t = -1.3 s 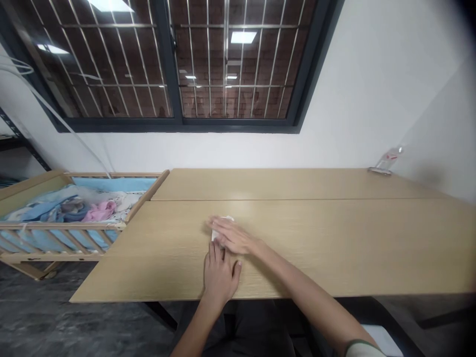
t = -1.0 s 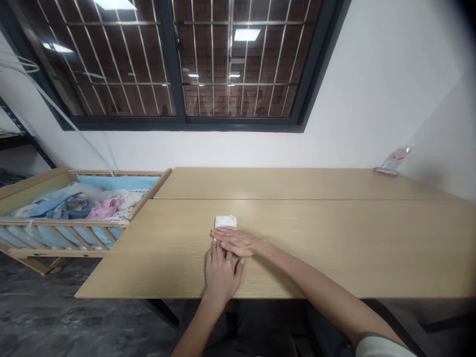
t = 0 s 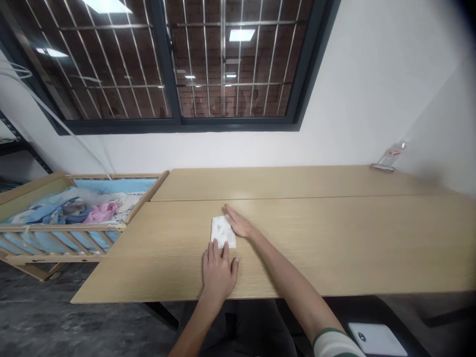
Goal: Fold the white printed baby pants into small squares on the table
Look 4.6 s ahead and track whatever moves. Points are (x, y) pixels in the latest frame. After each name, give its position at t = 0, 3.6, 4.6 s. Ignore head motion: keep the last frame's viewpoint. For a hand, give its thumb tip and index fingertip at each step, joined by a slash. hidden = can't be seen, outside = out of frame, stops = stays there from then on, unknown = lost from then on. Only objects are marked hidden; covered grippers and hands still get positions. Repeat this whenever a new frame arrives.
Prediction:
white printed baby pants: (223, 232) (172, 287) (222, 257)
left hand: (233, 257)/(227, 241) (104, 278)/(109, 267) (204, 230)/(208, 222)
right hand: (227, 214)/(226, 204) (212, 253)/(211, 247) (245, 224)/(241, 227)

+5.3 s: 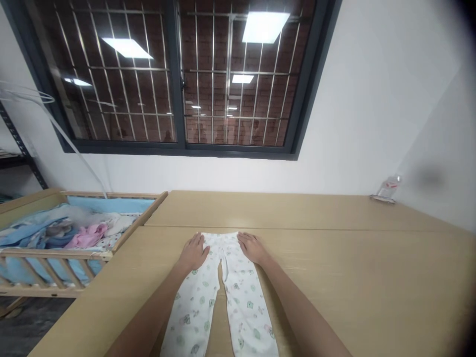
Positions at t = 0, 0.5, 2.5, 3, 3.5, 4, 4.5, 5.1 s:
white printed baby pants: (221, 280) (222, 276) (198, 283) stops
right hand: (241, 241)/(235, 237) (243, 232)/(240, 228) (204, 227)/(206, 221) (195, 228)/(194, 223) (161, 349)/(147, 324) (189, 257)/(187, 244) (199, 239)/(195, 228) outside/(195, 334)

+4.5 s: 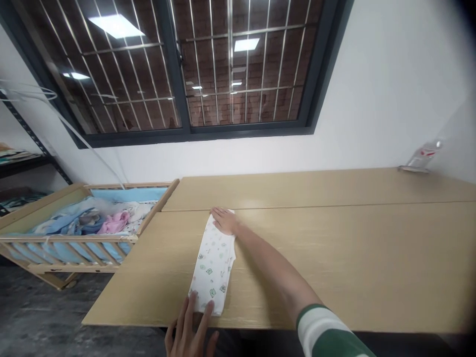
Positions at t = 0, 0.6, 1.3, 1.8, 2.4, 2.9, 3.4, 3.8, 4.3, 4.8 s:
white printed baby pants: (215, 259) (215, 259) (229, 274) (227, 254) (226, 245) stops
left hand: (203, 323)/(210, 303) (197, 322)/(205, 309) (200, 337)/(217, 327) (209, 237)/(213, 238) (214, 222)/(215, 225) (240, 276)/(232, 260) (240, 283)/(234, 270) (241, 283)/(235, 264) (241, 283)/(235, 263) (215, 271)/(220, 265)
right hand: (214, 222)/(210, 212) (227, 329)/(219, 303) (249, 335)/(238, 327) (238, 235)/(233, 234) (232, 221)/(231, 223) (218, 230)/(215, 220) (213, 269)/(202, 259) (217, 246)/(210, 234) (218, 232)/(214, 220) (230, 248)/(229, 245)

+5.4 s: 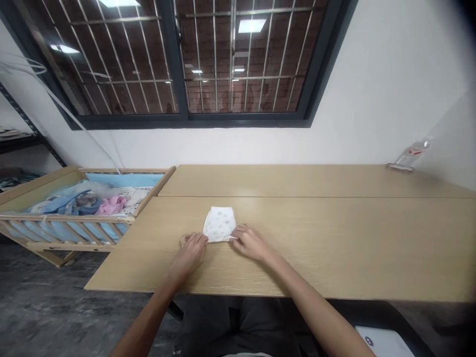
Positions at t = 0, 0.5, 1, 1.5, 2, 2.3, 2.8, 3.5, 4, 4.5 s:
white printed baby pants: (219, 225) (222, 218) (222, 217) (218, 217) (218, 217) (218, 217) (220, 219) (224, 210) (235, 228) (234, 225)
left hand: (204, 241)/(208, 244) (208, 207)/(210, 210) (209, 208)/(209, 204) (226, 217)/(222, 204) (220, 218)/(212, 207) (219, 218)/(210, 206) (216, 219)/(215, 212) (214, 213)/(214, 207) (228, 231)/(223, 224) (247, 250)/(236, 234)
right hand: (232, 237)/(233, 242) (233, 209)/(231, 212) (234, 205)/(233, 201) (216, 222)/(214, 207) (220, 219)/(218, 207) (223, 217)/(224, 206) (226, 219)/(226, 205) (234, 206)/(235, 200) (233, 211)/(237, 207) (220, 226)/(212, 217)

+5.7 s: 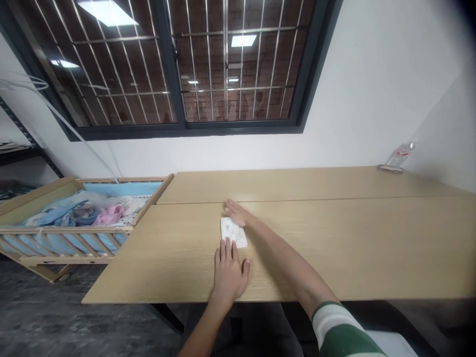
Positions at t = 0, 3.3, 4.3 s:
white printed baby pants: (233, 232) (181, 300) (228, 266)
left hand: (245, 260)/(235, 241) (109, 277)/(121, 265) (209, 236)/(211, 230)
right hand: (225, 209)/(224, 202) (227, 273)/(221, 267) (247, 234)/(244, 233)

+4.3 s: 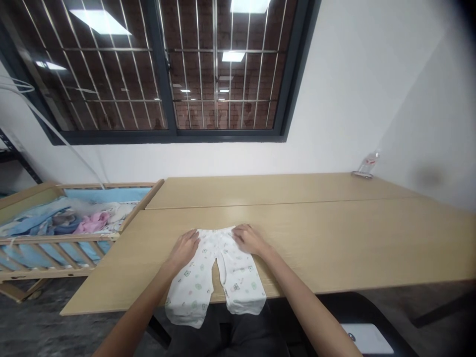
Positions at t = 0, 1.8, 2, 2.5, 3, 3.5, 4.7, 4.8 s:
white printed baby pants: (216, 268) (214, 246) (209, 246) (199, 251) (196, 252) (194, 245) stops
left hand: (198, 239)/(200, 233) (255, 274)/(254, 284) (236, 266)/(233, 284) (186, 277)/(181, 297) (175, 289)/(172, 302) (201, 309)/(196, 285) (195, 314)/(201, 287) (196, 311)/(200, 286)
right hand: (235, 235)/(232, 235) (233, 208)/(234, 207) (227, 202)/(230, 199) (201, 206)/(203, 201) (197, 208)/(197, 206) (178, 272)/(166, 261) (199, 218)/(195, 211) (198, 217)/(195, 209)

